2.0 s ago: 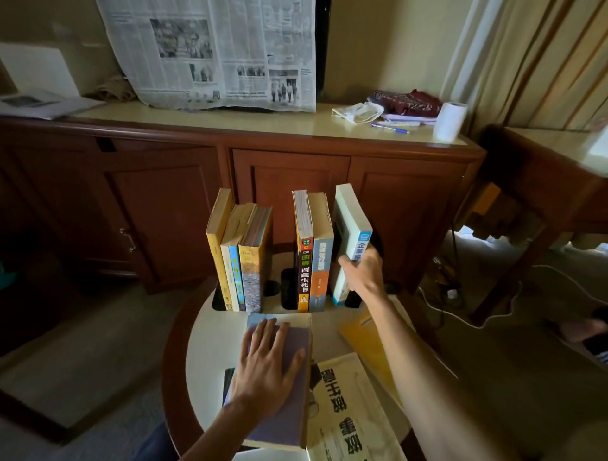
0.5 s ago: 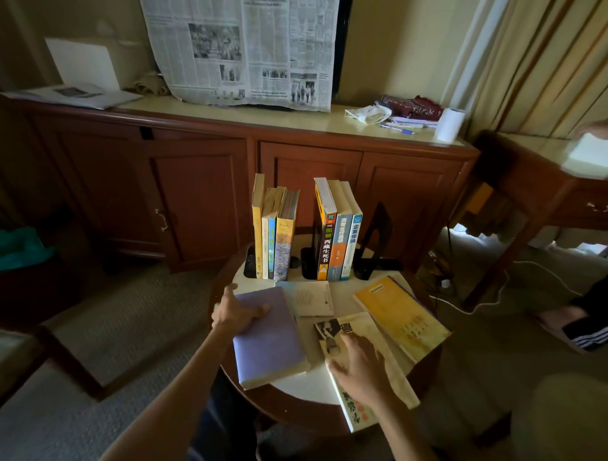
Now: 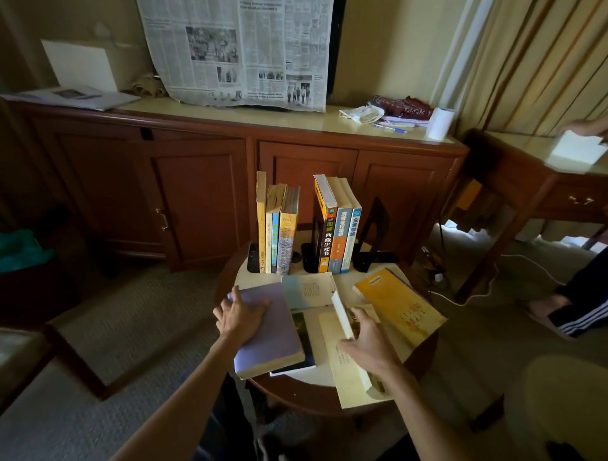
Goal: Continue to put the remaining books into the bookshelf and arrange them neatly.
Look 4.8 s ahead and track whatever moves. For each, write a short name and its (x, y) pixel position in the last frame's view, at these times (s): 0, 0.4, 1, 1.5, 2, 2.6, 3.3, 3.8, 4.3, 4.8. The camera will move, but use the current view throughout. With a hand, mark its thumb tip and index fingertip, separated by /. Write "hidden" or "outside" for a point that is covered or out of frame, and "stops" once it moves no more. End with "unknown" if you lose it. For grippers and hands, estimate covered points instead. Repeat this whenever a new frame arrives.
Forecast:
cream paperback with black Chinese title: (355, 350) (366, 342) (410, 312) (377, 342) (372, 312) (327, 250) (305, 227) (300, 227) stops
left hand: (269, 301)/(236, 286) (341, 324)/(333, 317) (368, 307)/(368, 296) (381, 309)/(384, 281) (355, 252)/(350, 258) (291, 295)/(281, 279) stops
right hand: (340, 341)/(351, 306) (382, 318)/(386, 293) (442, 287)/(450, 264) (404, 290)/(390, 293) (369, 326)/(377, 316) (326, 263)/(332, 258) (296, 243)/(295, 242) (293, 252)/(300, 241) (294, 254)/(299, 240) (293, 258)/(299, 246)

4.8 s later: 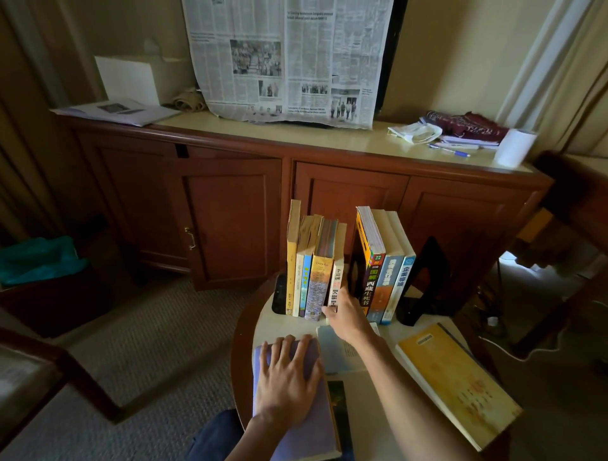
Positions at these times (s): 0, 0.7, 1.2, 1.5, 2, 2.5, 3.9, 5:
yellow paperback with blue spine: (457, 382) (465, 390) (418, 386) (378, 374) (367, 284) (347, 271) (348, 260) (341, 260)
left hand: (318, 359)/(307, 333) (321, 362)/(309, 334) (396, 334)/(397, 351) (403, 351)/(398, 323) (390, 308)/(371, 268) (297, 302)/(288, 289) (302, 248)/(301, 243) (321, 275)/(306, 258)
right hand: (326, 306)/(334, 290) (433, 384)/(442, 358) (413, 382)/(415, 378) (358, 401)/(383, 349) (340, 322)/(351, 294) (329, 301)/(338, 277) (308, 292)/(326, 270) (307, 297)/(318, 273)

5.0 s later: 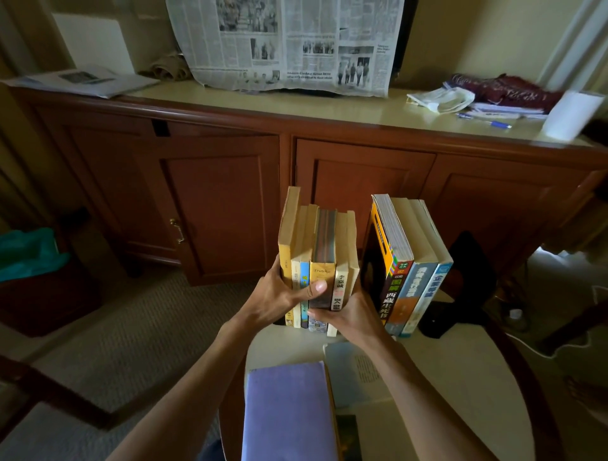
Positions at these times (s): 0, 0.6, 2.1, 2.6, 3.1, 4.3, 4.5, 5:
yellow paperback with blue spine: (352, 264) (365, 266) (434, 339) (391, 312) (365, 268) (356, 277) stops
small light-blue booklet: (354, 373) (354, 373) (354, 373) (354, 373) (354, 373) (354, 373) (354, 373) (397, 405)
left hand: (327, 287)/(309, 261) (336, 293)/(309, 250) (409, 336)/(387, 342) (425, 357)/(420, 358) (377, 294)/(363, 285) (346, 298)/(345, 266) (344, 277)/(339, 239) (315, 426)/(314, 407)
right hand: (310, 311)/(324, 278) (315, 311)/(329, 280) (436, 374)/(475, 313) unknown

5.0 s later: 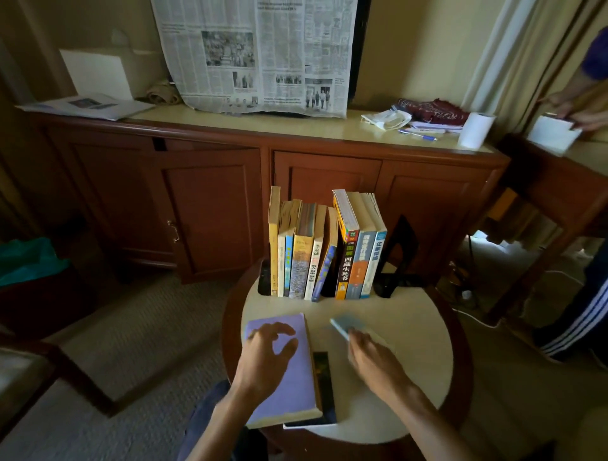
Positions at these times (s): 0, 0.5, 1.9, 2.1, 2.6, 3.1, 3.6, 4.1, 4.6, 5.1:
thick lavender book: (283, 371) (283, 371) (283, 371) (283, 371) (283, 371) (276, 367) (267, 363) stops
small light-blue booklet: (353, 333) (353, 350) (325, 276) stops
small dark green booklet: (323, 390) (323, 390) (323, 390) (323, 390) (323, 390) (322, 386) (366, 371) (346, 343) (366, 342) (341, 283)
left hand: (295, 340)/(294, 330) (341, 345)/(330, 324) (304, 324)/(294, 311) (304, 324)/(294, 311) (306, 325)/(294, 312) (303, 325)/(292, 312) (302, 328)/(294, 309) (337, 327)/(334, 326) (355, 375)/(367, 355) (341, 243)/(343, 216)
right hand: (351, 367)/(351, 344) (375, 330)/(367, 330) (321, 288)/(324, 272) (320, 289)/(324, 272) (326, 298)/(336, 279) (331, 372)/(334, 342) (360, 373)/(385, 367) (367, 346)/(365, 340) (372, 335)/(364, 335) (341, 291)/(340, 289)

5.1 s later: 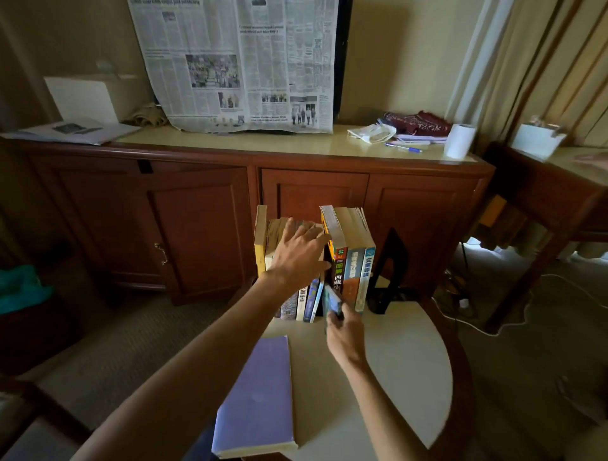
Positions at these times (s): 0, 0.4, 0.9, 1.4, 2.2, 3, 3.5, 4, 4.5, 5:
thick lavender book: (258, 394) (258, 394) (258, 394) (258, 394) (258, 394) (258, 394) (258, 394) (258, 394) (261, 395) (310, 415)
yellow paperback with blue spine: (312, 298) (308, 281) (308, 280) (306, 275) (308, 281) (310, 285) (313, 272) stops
small dark green booklet: (333, 301) (321, 293) (321, 292) (318, 286) (319, 291) (321, 289) (318, 303) (319, 299) stops
left hand: (329, 262)/(331, 233) (312, 262)/(318, 250) (310, 266)/(311, 257) (300, 263)/(304, 257) (303, 274)/(309, 257) (306, 272)/(310, 254) (315, 271)/(319, 254) (313, 279)/(322, 262) (260, 312)/(255, 303) (303, 397)/(272, 387)
right hand: (333, 311)/(331, 309) (307, 307)/(316, 291) (307, 304)/(322, 279) (302, 308)/(317, 286) (317, 318)/(318, 304) (316, 311)/(321, 310) (315, 315)/(319, 312) (320, 313)/(319, 314) (266, 366)/(288, 371) (319, 399)/(330, 415)

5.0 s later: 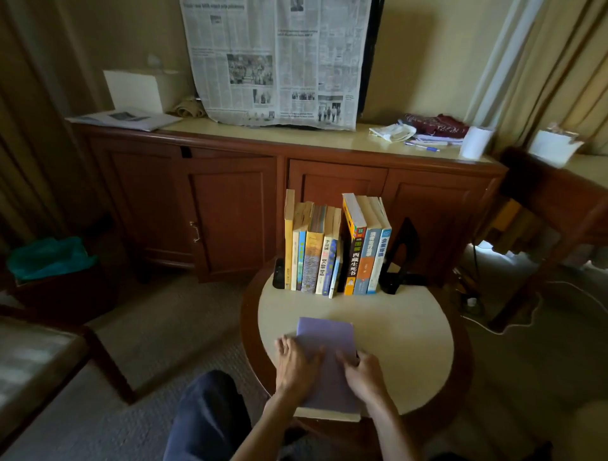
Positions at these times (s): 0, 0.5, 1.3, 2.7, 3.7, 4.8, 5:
thick lavender book: (327, 366) (364, 321) (411, 288) (392, 254) stops
left hand: (322, 349)/(295, 342) (370, 342)/(353, 297) (377, 334)/(344, 294) (307, 314)/(305, 311) (313, 285)/(281, 267) stops
right hand: (335, 354)/(343, 370) (370, 332)/(368, 336) (425, 268)/(427, 266) (348, 313)/(353, 314) (322, 290)/(337, 300) (316, 291)/(334, 294) (313, 288)/(335, 292)

